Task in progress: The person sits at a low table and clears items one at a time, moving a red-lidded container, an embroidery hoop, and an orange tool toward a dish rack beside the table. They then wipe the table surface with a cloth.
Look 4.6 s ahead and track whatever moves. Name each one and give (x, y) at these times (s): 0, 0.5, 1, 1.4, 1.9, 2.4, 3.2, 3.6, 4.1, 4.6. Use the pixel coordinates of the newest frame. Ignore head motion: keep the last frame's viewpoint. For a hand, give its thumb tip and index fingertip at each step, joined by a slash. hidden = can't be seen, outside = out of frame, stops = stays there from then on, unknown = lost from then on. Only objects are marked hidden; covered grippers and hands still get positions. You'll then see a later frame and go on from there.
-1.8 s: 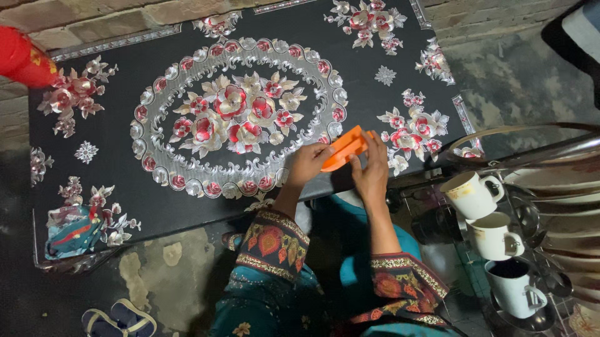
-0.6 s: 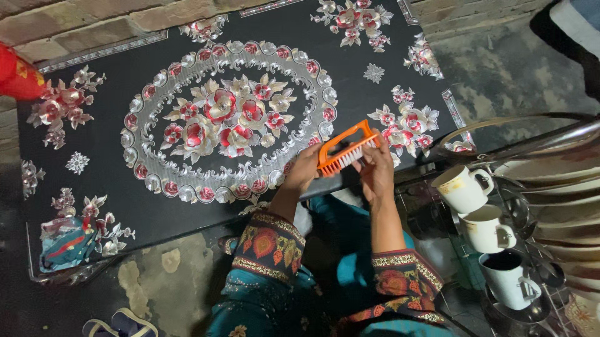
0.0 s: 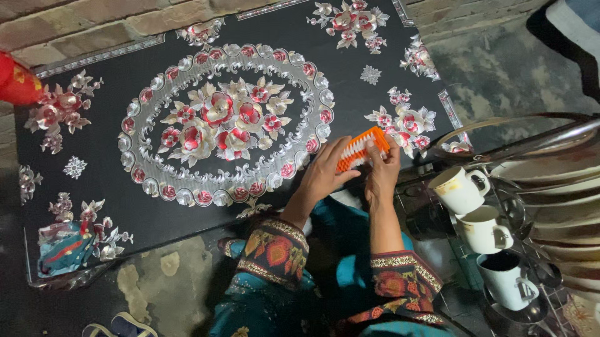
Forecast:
orange scrub brush: (362, 150) (359, 145) (356, 143) (360, 142) (360, 141) (358, 141) (388, 134) (416, 129) (487, 110) (539, 119)
left hand: (357, 174)/(347, 136) (355, 166)/(345, 136) (351, 159)/(342, 139) (350, 157)/(345, 140) (348, 150)/(350, 138) (340, 147)/(349, 140) (369, 158)/(364, 135) (391, 149)/(389, 129) (456, 129)/(456, 106) (509, 136)/(510, 109)
right hand: (371, 142)/(382, 134) (377, 142)/(383, 133) (365, 144)/(376, 130) (365, 145)/(373, 132) (373, 144)/(388, 134) (366, 146)/(375, 132) (390, 149)/(400, 138) (415, 152)/(420, 143) (421, 158)/(429, 149) (421, 162)/(421, 153)

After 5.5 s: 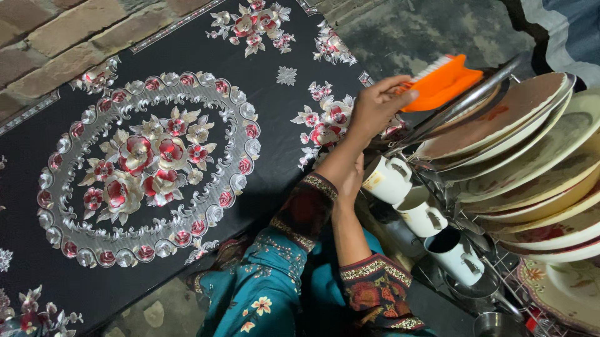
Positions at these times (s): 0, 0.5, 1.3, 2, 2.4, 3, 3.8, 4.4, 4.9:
orange scrub brush: (439, 83) (428, 113) (409, 121) (352, 125) (342, 181) (366, 199) (379, 187) (381, 169) (381, 169)
left hand: (420, 88)/(418, 67) (414, 130)/(418, 107) (392, 118)/(398, 100) (333, 107)/(337, 100) (328, 148)/(335, 152) (367, 178)/(371, 195) (367, 187)/(372, 180) (346, 197)/(350, 192) (263, 202)/(266, 191)
right hand: (345, 156)/(344, 148) (340, 155)/(338, 143) (338, 156)/(343, 140) (333, 159)/(339, 158) (323, 158)/(329, 157) (327, 186)/(336, 175) (360, 211)/(378, 209) (335, 211)/(353, 191) (264, 219)/(270, 194)

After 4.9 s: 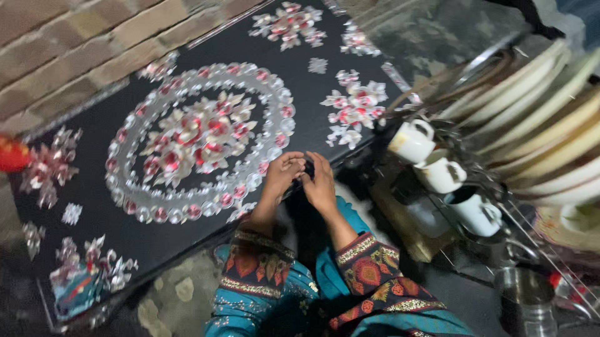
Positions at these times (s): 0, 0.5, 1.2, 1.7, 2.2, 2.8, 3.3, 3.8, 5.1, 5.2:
red lidded plastic container: (11, 154) (11, 154) (11, 154) (11, 154) (11, 154) (11, 154) outside hidden (104, 146) (122, 144)
left hand: (302, 162)/(304, 154) (254, 165)/(254, 157) (197, 181)/(194, 174) (148, 174)/(143, 165) (69, 160)/(66, 153) (19, 137)/(3, 134) outside unknown
right hand: (303, 174)/(310, 153) (255, 185)/(253, 161) (200, 205)/(191, 179) (159, 207)/(147, 181) (111, 188)/(89, 165) (80, 174)/(55, 154) (70, 166)/(42, 145) (54, 165)/(22, 144) (110, 159)/(80, 147) (129, 158)/(101, 145)

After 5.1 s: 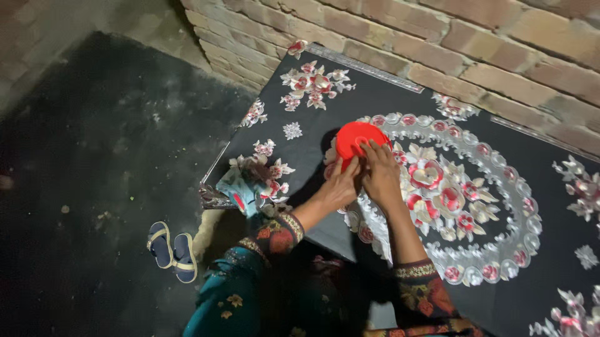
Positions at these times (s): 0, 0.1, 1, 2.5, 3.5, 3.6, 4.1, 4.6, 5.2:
red lidded plastic container: (362, 146) (374, 160) (492, 278) (486, 271) (494, 309) (494, 314) (492, 297) (514, 299) (505, 300)
left hand: (355, 191)/(358, 179) (361, 205)/(360, 195) (470, 331)/(471, 317) (493, 297)/(498, 264) (516, 312)/(527, 290) (516, 319)/(532, 299) (497, 273)/(487, 249) (524, 318)/(519, 280) outside/(509, 277)
right hand: (368, 172)/(364, 144) (379, 187)/(376, 157) (503, 313)/(520, 294) (506, 302)/(526, 287) (525, 334)/(541, 309) outside/(539, 310) (485, 331)/(520, 309) (526, 323)/(549, 316) (527, 323)/(541, 311)

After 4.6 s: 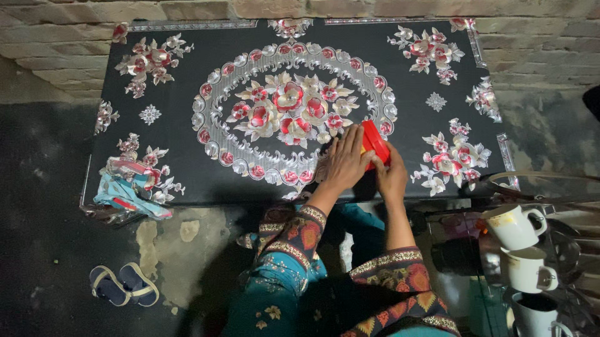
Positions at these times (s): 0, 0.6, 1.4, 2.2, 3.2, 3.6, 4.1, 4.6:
red lidded plastic container: (368, 145) (368, 151) (374, 155) (375, 155) (376, 161) (373, 154) (374, 155) (370, 150)
left hand: (371, 153)/(358, 127) (365, 180)/(354, 129) (365, 170)/(379, 144) (369, 184)/(357, 137) (371, 189)/(358, 137) (361, 186)/(367, 138) (364, 187)/(363, 137) (368, 174)/(349, 134)
right hand: (372, 155)/(386, 141) (381, 157)/(387, 143) (392, 158)/(403, 145) (399, 168)/(402, 148) (401, 165)/(406, 154) (399, 163)/(398, 147) (393, 163)/(400, 148) (392, 162)/(400, 147)

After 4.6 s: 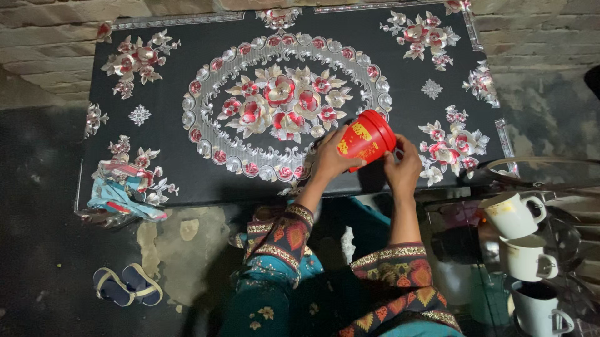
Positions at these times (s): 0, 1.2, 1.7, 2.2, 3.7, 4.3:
red lidded plastic container: (365, 139) (375, 152) (390, 150) (397, 162) (399, 167) (390, 166)
left hand: (364, 164)/(343, 124) (358, 134)/(358, 127) (388, 160)/(378, 123) (399, 186)/(391, 133) (383, 187)/(376, 140) (373, 168)/(367, 137)
right hand: (388, 151)/(396, 135) (410, 142)/(399, 144) (408, 155)/(397, 157) (405, 162)/(397, 162) (431, 178)/(412, 165) (424, 174)/(424, 156)

